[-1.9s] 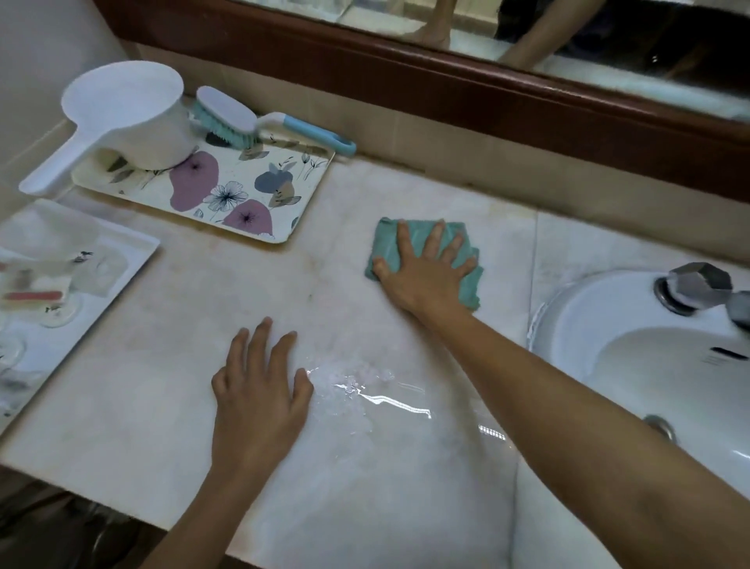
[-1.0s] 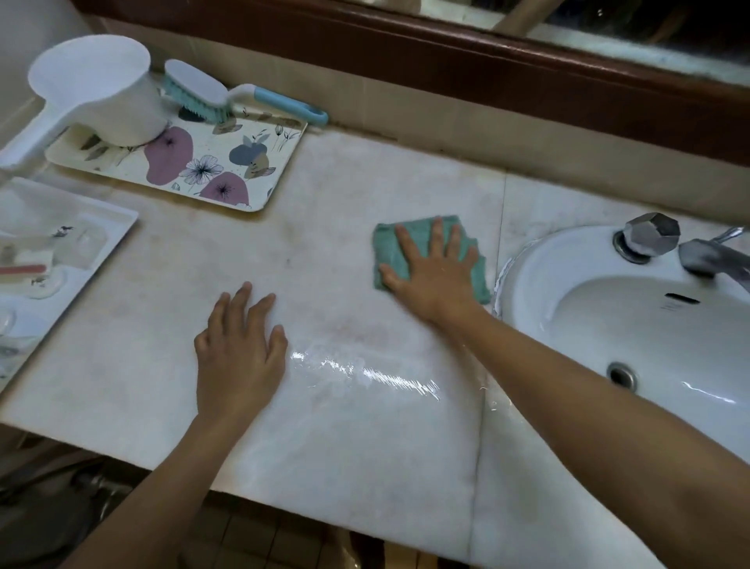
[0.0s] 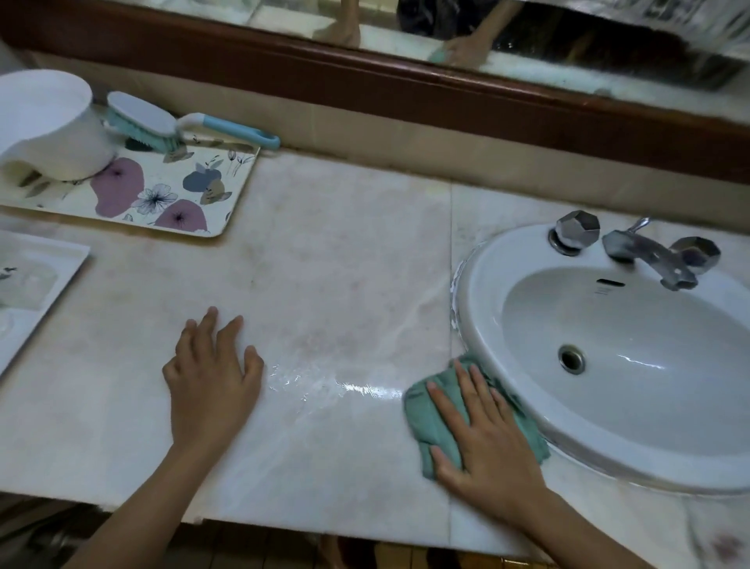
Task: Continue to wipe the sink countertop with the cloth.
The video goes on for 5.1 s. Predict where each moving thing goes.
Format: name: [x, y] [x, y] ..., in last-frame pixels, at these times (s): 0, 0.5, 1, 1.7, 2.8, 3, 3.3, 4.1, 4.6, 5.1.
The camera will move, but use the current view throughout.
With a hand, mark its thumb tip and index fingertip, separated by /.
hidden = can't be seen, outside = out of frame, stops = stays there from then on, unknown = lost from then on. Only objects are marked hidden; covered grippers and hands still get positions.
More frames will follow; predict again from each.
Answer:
green cloth: [469, 420] [334, 335] [382, 334] [408, 380] [479, 440] [597, 520] outside outside outside outside
left hand: [251, 351]/[236, 326] [236, 343]/[235, 320] [208, 381]/[216, 357] [191, 403]/[185, 377] [413, 435]/[390, 396] [410, 434]/[390, 399] [510, 441]/[502, 416] outside stops
right hand: [430, 448]/[432, 380] [278, 356]/[300, 302] [336, 355]/[347, 302] [365, 418]/[364, 355] [449, 467]/[449, 406] [557, 544]/[553, 472] outside outside outside outside

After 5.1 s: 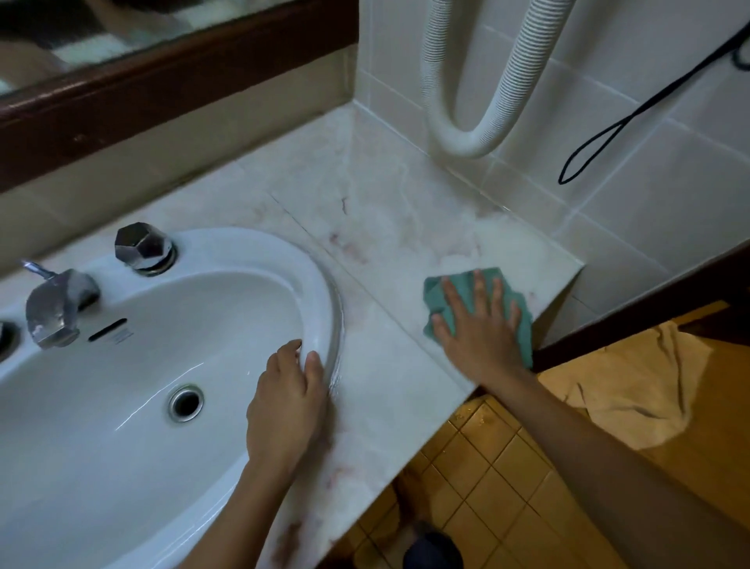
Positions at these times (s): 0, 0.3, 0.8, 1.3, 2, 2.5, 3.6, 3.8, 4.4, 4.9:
green cloth: [477, 314] [428, 220] [453, 233] [320, 192] [394, 187] [471, 316] [387, 312] [373, 409] outside outside
left hand: [308, 354]/[300, 342] [311, 341]/[289, 317] [324, 276]/[290, 260] [314, 275]/[299, 261] [309, 276]/[299, 261] [308, 279]/[300, 265] [295, 476]/[290, 440] outside/[213, 568] outside outside
right hand: [438, 312]/[451, 276] [392, 219]/[406, 193] [421, 247]/[415, 220] [295, 203]/[281, 183] [365, 194]/[360, 172] [446, 340]/[425, 304] [351, 324]/[353, 283] [324, 415]/[343, 361] outside outside

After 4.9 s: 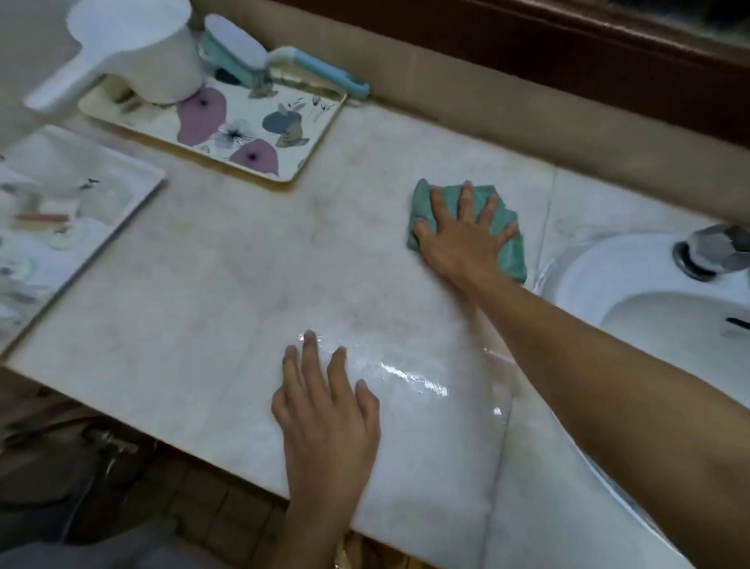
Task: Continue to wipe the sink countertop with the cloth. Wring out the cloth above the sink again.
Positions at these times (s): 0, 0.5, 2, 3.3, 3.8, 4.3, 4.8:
green cloth: [464, 228] [412, 358] outside outside outside outside outside
left hand: [351, 389]/[332, 361] [345, 380]/[337, 348] outside outside outside outside outside
right hand: [420, 221]/[437, 189] [362, 376]/[357, 329] outside outside outside outside outside

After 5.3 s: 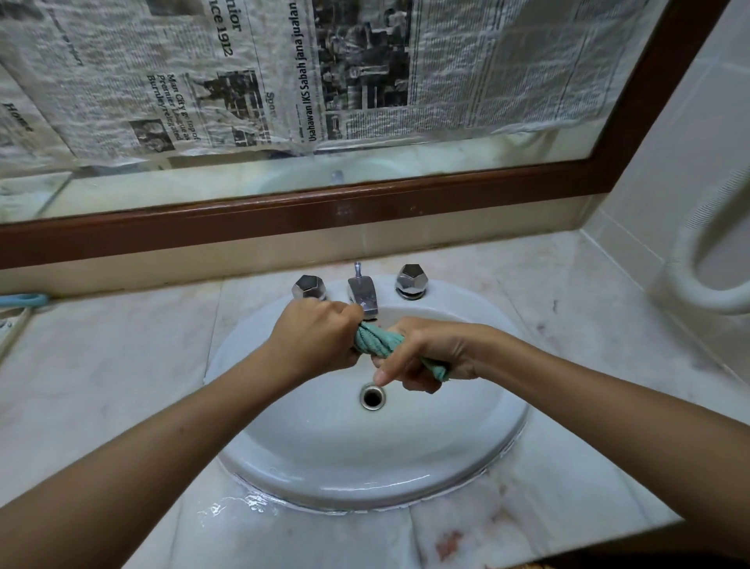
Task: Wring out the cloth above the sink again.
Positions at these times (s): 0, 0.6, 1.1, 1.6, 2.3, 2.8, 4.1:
green cloth: [387, 344] [374, 351] [380, 360] [380, 366] [371, 435] [410, 463] [623, 465]
left hand: [339, 348]/[336, 333] [373, 383]/[363, 368] [391, 398]/[372, 382] [388, 404]/[371, 392] [339, 437]/[338, 431] [412, 444]/[415, 443] [595, 420]/[608, 428]
right hand: [378, 391]/[401, 365] [383, 349]/[381, 340] [396, 376]/[391, 357] [403, 375]/[396, 358] [354, 456]/[383, 438] [400, 484]/[423, 454] [641, 447]/[619, 441]

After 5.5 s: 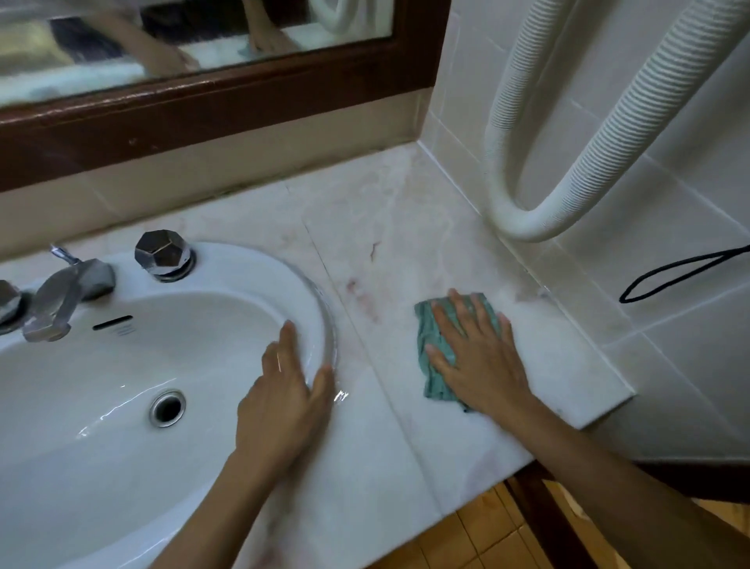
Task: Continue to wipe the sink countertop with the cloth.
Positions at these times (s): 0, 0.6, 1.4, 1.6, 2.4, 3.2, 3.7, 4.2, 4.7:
green cloth: [457, 348] [374, 345] [404, 398] [505, 386] [476, 308] [519, 350] [520, 426] [358, 491] [355, 421]
left hand: [325, 363]/[285, 321] [313, 355]/[295, 320] [317, 355]/[308, 326] [316, 356]/[307, 326] [315, 355]/[307, 326] [311, 356]/[303, 331] [312, 358]/[304, 331] [240, 428]/[256, 411] [141, 556]/[171, 509]
right hand: [432, 345]/[439, 308] [347, 351]/[343, 312] [364, 405]/[370, 356] [471, 382]/[484, 339] [445, 303]/[465, 272] [493, 335]/[511, 303] [499, 421]/[504, 375] [320, 496]/[325, 434] [324, 412]/[360, 369]

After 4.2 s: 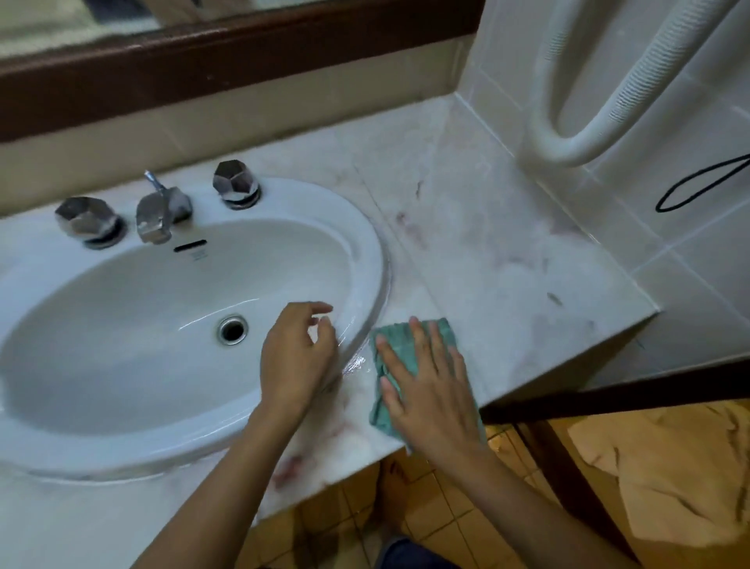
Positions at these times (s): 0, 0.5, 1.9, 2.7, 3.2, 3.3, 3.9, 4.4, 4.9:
green cloth: [418, 378] [410, 327] outside outside outside outside outside outside outside
left hand: [320, 320]/[331, 309] [247, 411]/[263, 385] outside outside outside outside outside outside outside
right hand: [386, 380]/[387, 333] [385, 317]/[413, 284] outside outside outside outside outside outside outside

